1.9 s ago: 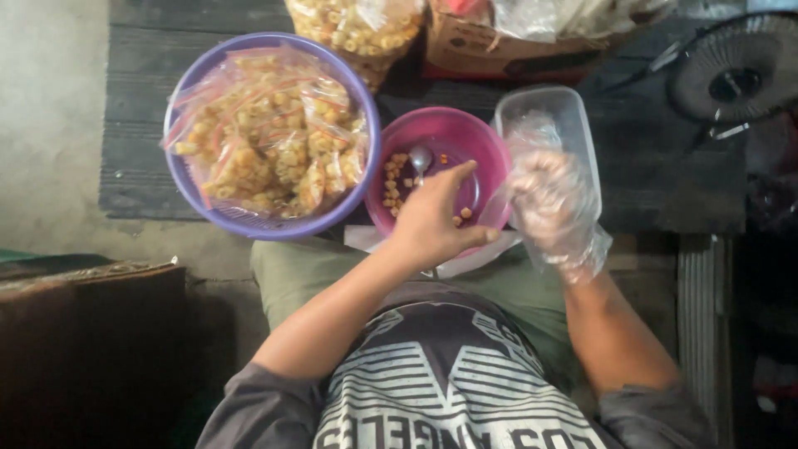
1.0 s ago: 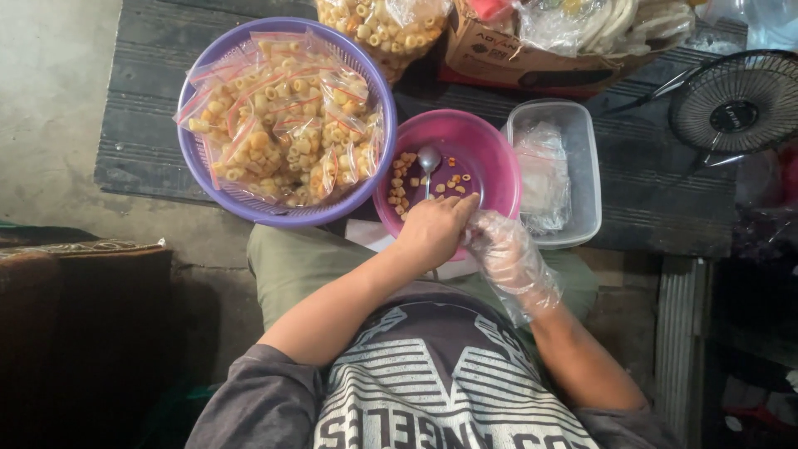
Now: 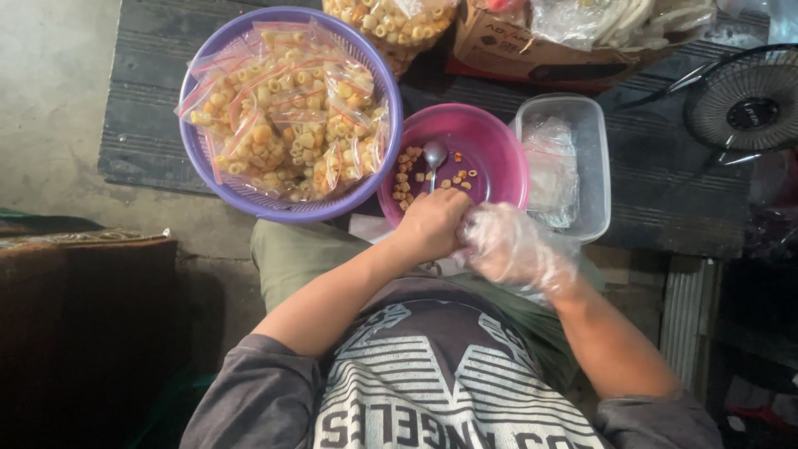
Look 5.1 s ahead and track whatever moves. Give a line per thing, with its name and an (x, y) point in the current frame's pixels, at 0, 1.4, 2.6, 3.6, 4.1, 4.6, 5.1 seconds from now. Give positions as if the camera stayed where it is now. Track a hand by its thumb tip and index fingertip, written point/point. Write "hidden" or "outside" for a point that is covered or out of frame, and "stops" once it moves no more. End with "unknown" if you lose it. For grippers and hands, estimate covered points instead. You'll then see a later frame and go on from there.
small clear zip bag: (465, 229) (406, 227) (403, 224) (439, 188) (455, 195) (455, 195) (434, 187)
metal spoon: (433, 173) (475, 168) (455, 191) (507, 186) (499, 189) (486, 186) (517, 186)
left hand: (468, 245)/(463, 209) (428, 244)/(412, 207) (424, 240)/(408, 207) (441, 198)/(429, 183) (454, 202)/(450, 183) (464, 212)/(453, 176) (456, 206)/(435, 165)
right hand: (453, 254)/(445, 227) (474, 195)/(482, 186) (471, 206)/(465, 198) (539, 194)/(533, 185) (526, 176)/(521, 158) (505, 175)/(525, 159) (519, 163)/(540, 163)

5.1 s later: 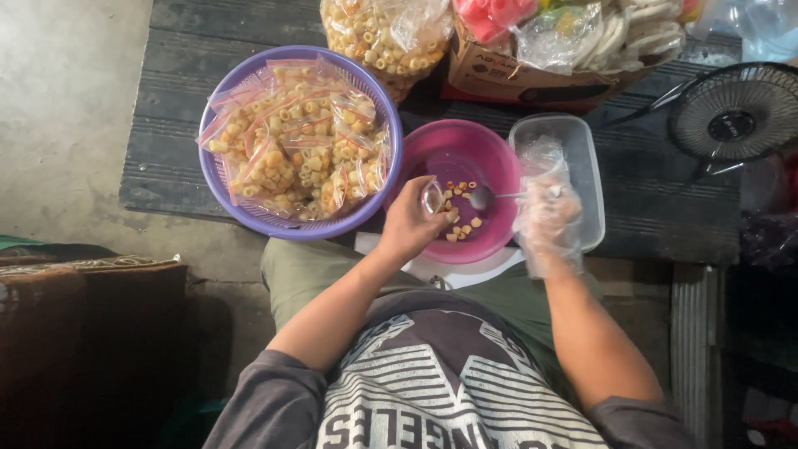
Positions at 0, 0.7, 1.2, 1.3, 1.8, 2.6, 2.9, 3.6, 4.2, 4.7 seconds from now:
small clear zip bag: (431, 200) (405, 211) (407, 209) (410, 209) (421, 207) (415, 210) (409, 211) (414, 209) (415, 207) (432, 206)
metal spoon: (509, 196) (456, 189) (454, 209) (458, 210) (499, 201) (508, 197) (476, 217) (467, 211) (470, 216) (513, 192)
left hand: (453, 216)/(432, 179) (424, 218)/(412, 190) (429, 219)/(412, 187) (432, 219)/(415, 186) (440, 219)/(423, 189) (438, 220)/(417, 192) (433, 221)/(413, 193) (436, 219)/(417, 191) (438, 219)/(419, 185) (435, 219)/(427, 191)
right hand: (510, 174)/(529, 174) (478, 180)/(474, 182) (478, 189)/(470, 194) (477, 188)/(476, 193) (529, 172)/(529, 184) (524, 188)/(523, 190) (501, 213)/(497, 211) (482, 200)/(475, 202) (502, 197)/(493, 198) (548, 175)/(542, 173)

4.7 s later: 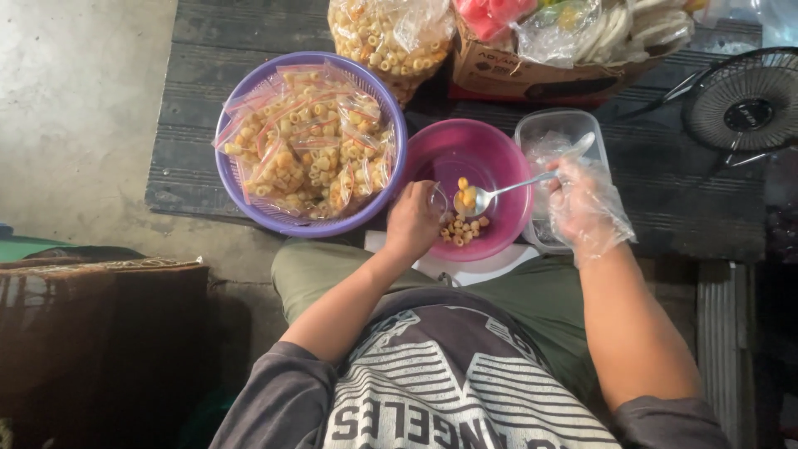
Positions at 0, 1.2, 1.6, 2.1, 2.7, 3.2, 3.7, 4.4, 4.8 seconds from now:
small clear zip bag: (438, 202) (423, 213) (419, 213) (436, 202) (445, 203) (410, 210) (414, 210) stops
metal spoon: (516, 186) (457, 198) (464, 185) (513, 176) (504, 178) (480, 159) (466, 197) (494, 214) (464, 202)
left hand: (441, 215)/(432, 188) (443, 219)/(423, 191) (438, 219)/(419, 191) (449, 215)/(430, 189) (457, 215)/(438, 187) (429, 216)/(409, 188) (430, 216)/(413, 188) stops
right hand: (551, 168)/(545, 166) (472, 160)/(465, 164) (485, 168)/(478, 172) (541, 152)/(541, 162) (534, 161)/(528, 159) (502, 155)/(486, 159) (490, 176)/(484, 181) (511, 184)/(510, 191) (470, 187)/(473, 192)

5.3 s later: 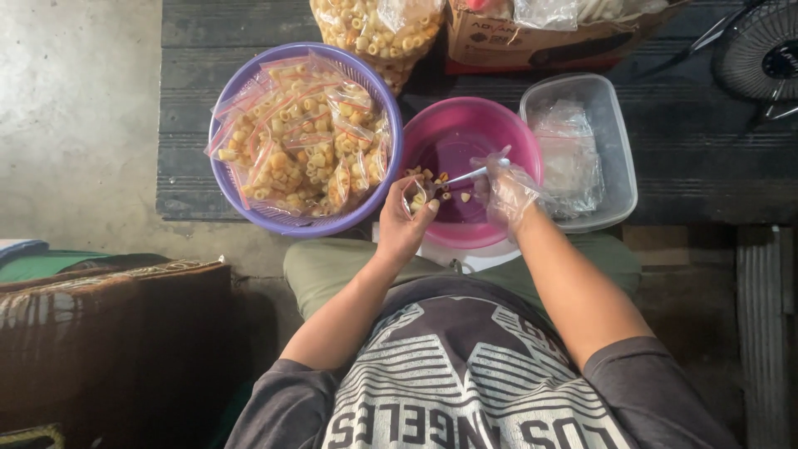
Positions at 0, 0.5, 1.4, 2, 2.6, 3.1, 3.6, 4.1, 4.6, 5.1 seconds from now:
small clear zip bag: (415, 198) (419, 195) (439, 188) (411, 202) (414, 204) (416, 205) (412, 207) (416, 207) (451, 194) (442, 189)
metal spoon: (464, 177) (486, 155) (521, 149) (463, 170) (460, 183) (491, 186) (467, 186) (476, 171) (495, 170) (497, 173)
left hand: (434, 201)/(415, 177) (442, 202)/(418, 176) (460, 196)/(436, 166) (430, 209)/(408, 184) (433, 209)/(412, 184) (433, 211)/(412, 186) (430, 213)/(409, 187) (438, 216)/(415, 188) (461, 206)/(444, 176) (463, 206)/(444, 170)
right hand: (482, 159)/(469, 172) (513, 127)/(512, 140) (541, 125)/(535, 133) (478, 152)/(469, 162) (481, 167)/(475, 168) (508, 158)/(506, 159) (483, 169)/(480, 178) (503, 143)/(505, 151) (517, 128)/(517, 132) (547, 167)/(550, 169)

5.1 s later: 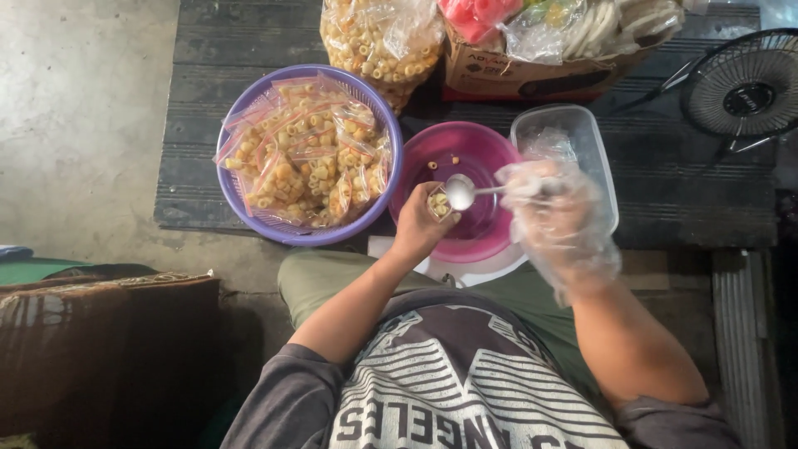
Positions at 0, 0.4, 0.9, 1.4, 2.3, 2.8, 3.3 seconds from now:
small clear zip bag: (439, 205) (432, 214) (407, 203) (409, 212) (414, 210) (445, 205) (430, 204)
metal spoon: (491, 190) (523, 171) (448, 186) (474, 189) (484, 177) (489, 186) (464, 191)
left hand: (458, 221)/(441, 187) (441, 212)/(439, 185) (405, 196)/(404, 170) (422, 213)/(416, 188) (428, 218)/(416, 189) (455, 216)/(442, 186) (445, 212)/(437, 183)
right hand: (537, 185)/(539, 187) (539, 170)/(542, 171) (481, 169)/(462, 176) (491, 175)/(489, 174) (509, 148)/(516, 165) (517, 163)/(504, 172) (462, 199)/(464, 198)

